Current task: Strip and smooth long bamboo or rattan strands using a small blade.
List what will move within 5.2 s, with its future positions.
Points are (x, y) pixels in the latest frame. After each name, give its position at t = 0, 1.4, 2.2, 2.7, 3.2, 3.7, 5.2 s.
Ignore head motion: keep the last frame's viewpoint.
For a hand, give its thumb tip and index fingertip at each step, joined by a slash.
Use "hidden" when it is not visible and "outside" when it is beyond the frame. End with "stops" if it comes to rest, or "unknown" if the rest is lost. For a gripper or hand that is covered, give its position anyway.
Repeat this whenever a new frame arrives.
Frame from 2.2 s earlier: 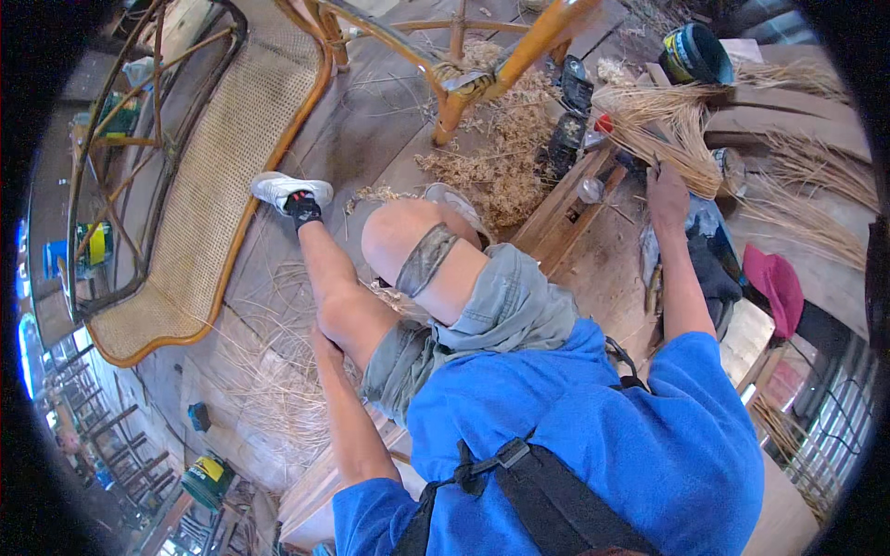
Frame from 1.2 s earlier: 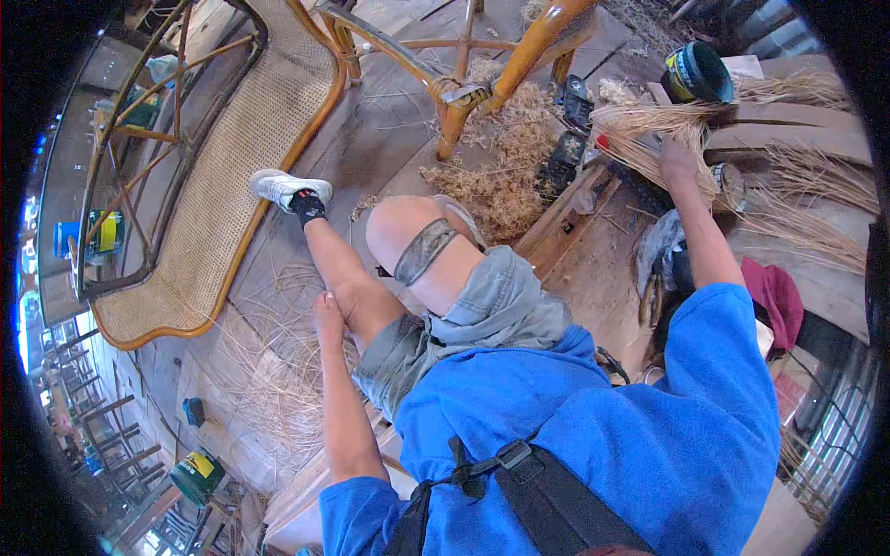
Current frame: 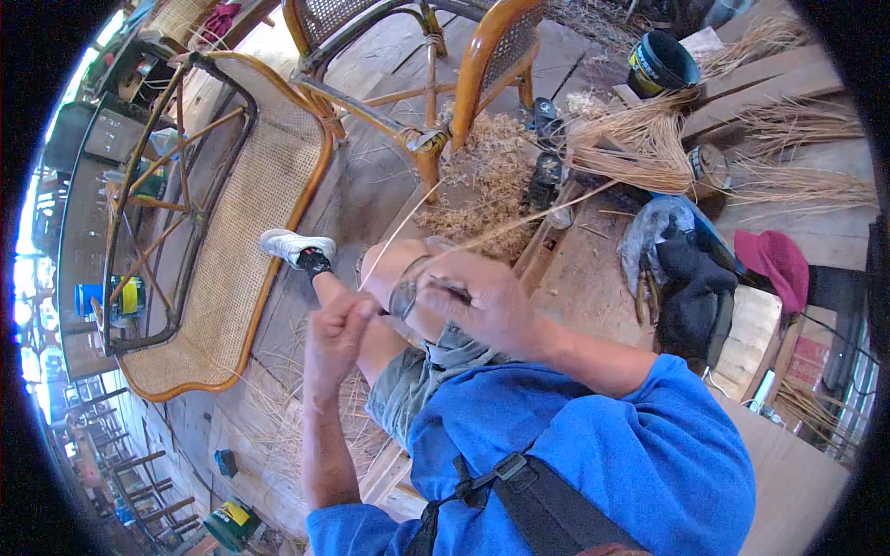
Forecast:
small dark-handled knife: (453, 292) (418, 257) (427, 247) (429, 282) (475, 220) (536, 224) (468, 338)
long thin rattan strand: (396, 234) (359, 333) (363, 330) (398, 278) (439, 270) (430, 280) (432, 304)
left hand: (376, 307)/(381, 307) (351, 399)/(356, 395) (361, 424)/(358, 419) (395, 315)/(406, 319) (413, 364)/(422, 364) (426, 342)/(438, 348) (414, 351)/(431, 367)
right hand: (423, 295)/(428, 282) (376, 229)/(381, 232) (387, 223)/(391, 225) (394, 247)/(394, 262) (458, 185)/(450, 201) (508, 187)/(509, 203) (424, 309)/(428, 314)

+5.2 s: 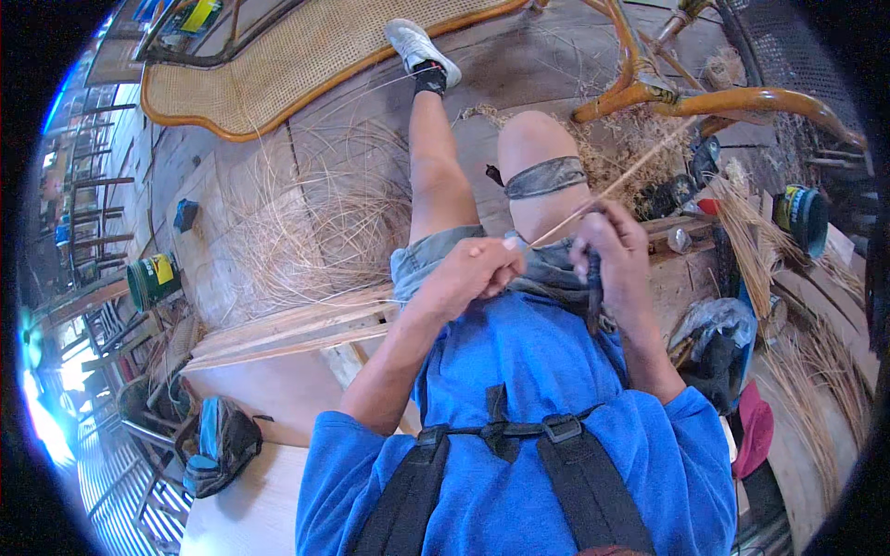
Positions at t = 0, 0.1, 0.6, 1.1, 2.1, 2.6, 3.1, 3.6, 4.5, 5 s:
small dark-handled knife: (594, 282) (600, 264) (605, 184) (560, 167) (820, 198) (579, 174) (590, 161) (560, 174) (554, 173) (567, 171)
long thin rattan strand: (570, 218) (560, 230) (565, 165) (509, 220) (543, 243) (566, 158) (497, 230) (521, 209) (505, 217) (553, 154)
left hand: (515, 245)/(516, 271) (495, 251)/(498, 275) (543, 190)/(543, 199) (459, 277)/(457, 295) (479, 279)/(479, 285) (544, 184)/(544, 194) (405, 341)/(411, 354) (468, 272)/(461, 284) (448, 297)/(433, 310) (531, 175)/(521, 200)
right hand: (580, 222)/(570, 227) (614, 213)/(591, 202) (592, 186)/(603, 168) (553, 179)/(577, 168) (840, 161)/(828, 168) (581, 184)/(588, 178) (585, 170)/(591, 170) (566, 183)/(581, 178) (557, 184)/(572, 177) (571, 179)/(583, 175)

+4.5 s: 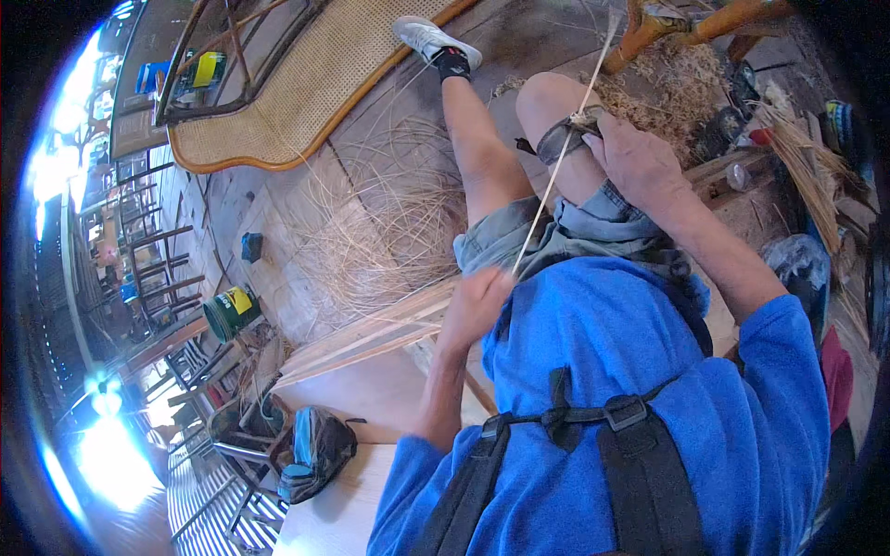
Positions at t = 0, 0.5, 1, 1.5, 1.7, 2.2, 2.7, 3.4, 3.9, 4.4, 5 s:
small dark-handled knife: (587, 128) (599, 123) (596, 117) (602, 259) (632, 211) (616, 248) (612, 234) (602, 256) (601, 261) (584, 285) (604, 271)
long thin rattan strand: (551, 183) (580, 109) (542, 214) (578, 173) (565, 188) (558, 215) (579, 169) (571, 192) (555, 201) (526, 214) (548, 210)
left hand: (509, 275)/(498, 291) (563, 135)/(562, 164) (455, 357)/(462, 377) (545, 226)/(551, 237) (528, 246)/(539, 256) (513, 288)/(519, 292) (506, 269)/(499, 248) (534, 224)/(536, 225) (530, 262)/(537, 263) (516, 274)/(523, 277) (521, 284)/(527, 290)
right hand: (592, 138)/(606, 128) (605, 130)/(617, 124) (602, 126)/(609, 119) (567, 226)/(554, 222) (595, 160)/(588, 160) (563, 205)/(567, 209) (569, 189)/(567, 196) (562, 221)/(559, 216) (557, 227)/(550, 226) (538, 258)/(534, 248) (552, 244)/(544, 241)

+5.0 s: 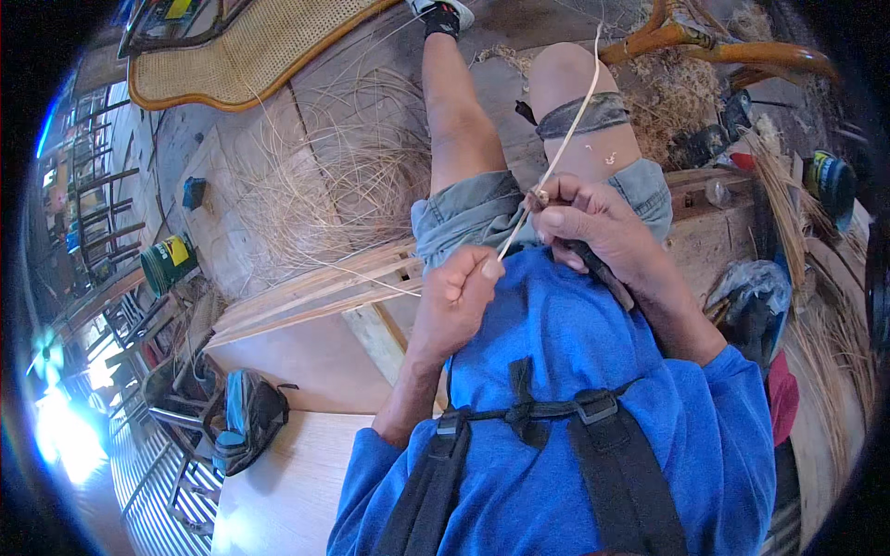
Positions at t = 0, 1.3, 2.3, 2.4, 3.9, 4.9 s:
small dark-handled knife: (592, 264) (651, 198) (567, 60) (558, 96) (730, 147) (620, 121)
long thin rattan strand: (540, 188) (547, 207) (397, 159) (473, 123) (603, 126) (613, 98)
left hand: (494, 262)/(499, 269) (455, 291)/(459, 297) (286, 259)/(306, 247) (342, 249)/(346, 254) (571, 152)/(554, 156) (587, 136)/(572, 151)
right hand: (541, 225)/(529, 219) (625, 157)/(615, 156) outside/(524, 10) (534, 28)/(527, 39) (730, 145)/(729, 136) (620, 130)/(636, 132)

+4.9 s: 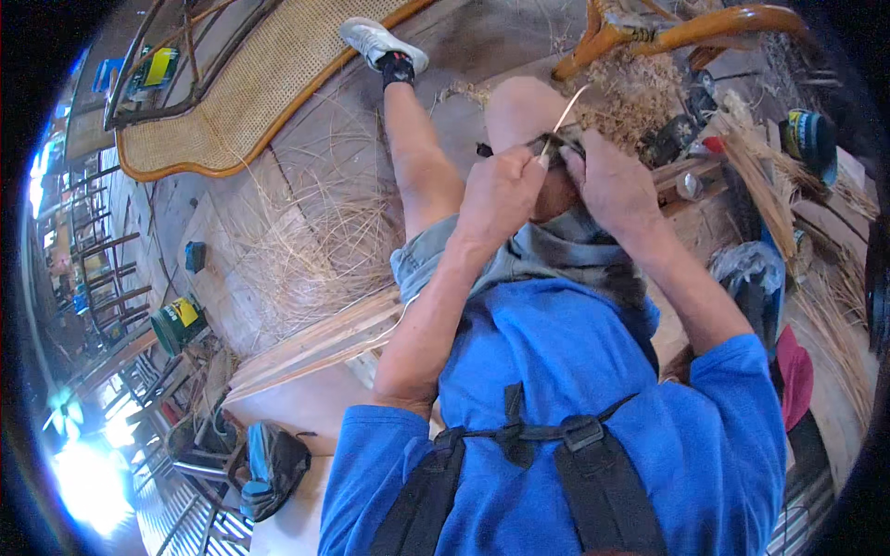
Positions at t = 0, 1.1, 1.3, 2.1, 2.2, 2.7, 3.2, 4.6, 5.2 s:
small dark-handled knife: (570, 145) (573, 137) (567, 138) (545, 143) (542, 137) (555, 143) (588, 125) (597, 115) (560, 142)
long thin rattan strand: (559, 124) (506, 204) (511, 231) (485, 232) (468, 246) (566, 116) (560, 124) (557, 151) (503, 224)
left hand: (538, 168)/(529, 184) (441, 283)/(440, 299) (443, 297)/(449, 306) (409, 366)/(414, 371) (387, 388)/(390, 389) (525, 150)/(505, 162) (537, 163)/(525, 180) (542, 193)/(530, 213) (434, 342)/(430, 353)
right hand: (570, 154)/(589, 152) (572, 146)/(591, 147) (601, 118)/(608, 123) (550, 152)/(562, 142) (548, 151)/(561, 140) (561, 155)/(578, 149) (590, 136)/(603, 142) (595, 128)/(610, 138) (565, 151)/(583, 151)

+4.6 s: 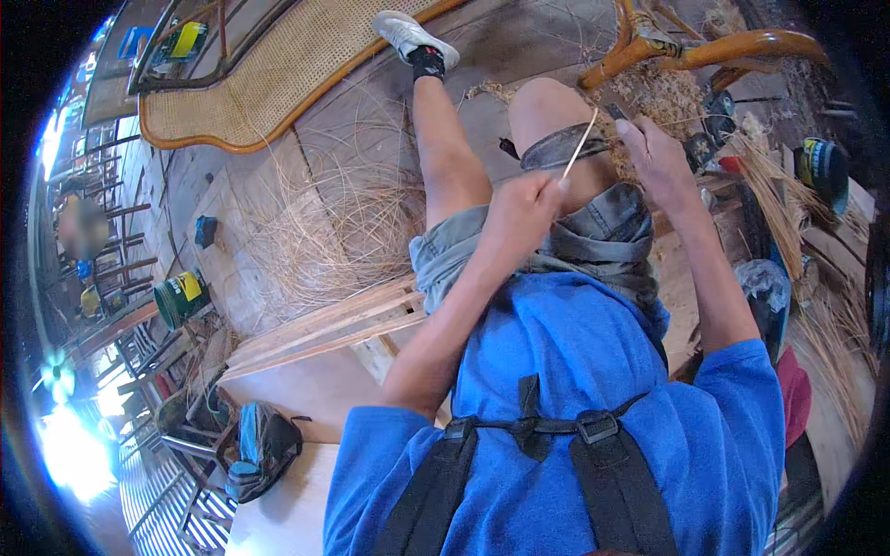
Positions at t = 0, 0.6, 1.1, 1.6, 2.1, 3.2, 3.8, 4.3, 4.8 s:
small dark-handled knife: (617, 117) (581, 140) (587, 139) (592, 134) (599, 133) (605, 141) (590, 140) (601, 138) (582, 143)
long thin rattan strand: (578, 147) (521, 217) (573, 138) (510, 229) (606, 105) (548, 190) (517, 205) (539, 192) (502, 202)
left hand: (563, 186)/(549, 206) (445, 328)/(439, 341) (556, 169)/(534, 181) (408, 355)/(400, 378) (577, 147)/(563, 164) (495, 249)/(478, 263) (463, 232)/(458, 232) (488, 251)/(475, 264) (416, 289)/(408, 289)
right hand: (616, 129)/(629, 141) (586, 149)/(603, 151) (587, 152)/(606, 151) (595, 141)/(615, 145) (601, 145)/(618, 149) (601, 149)/(622, 153) (591, 151)/(612, 150) (600, 147)/(618, 147) (582, 151)/(601, 149)

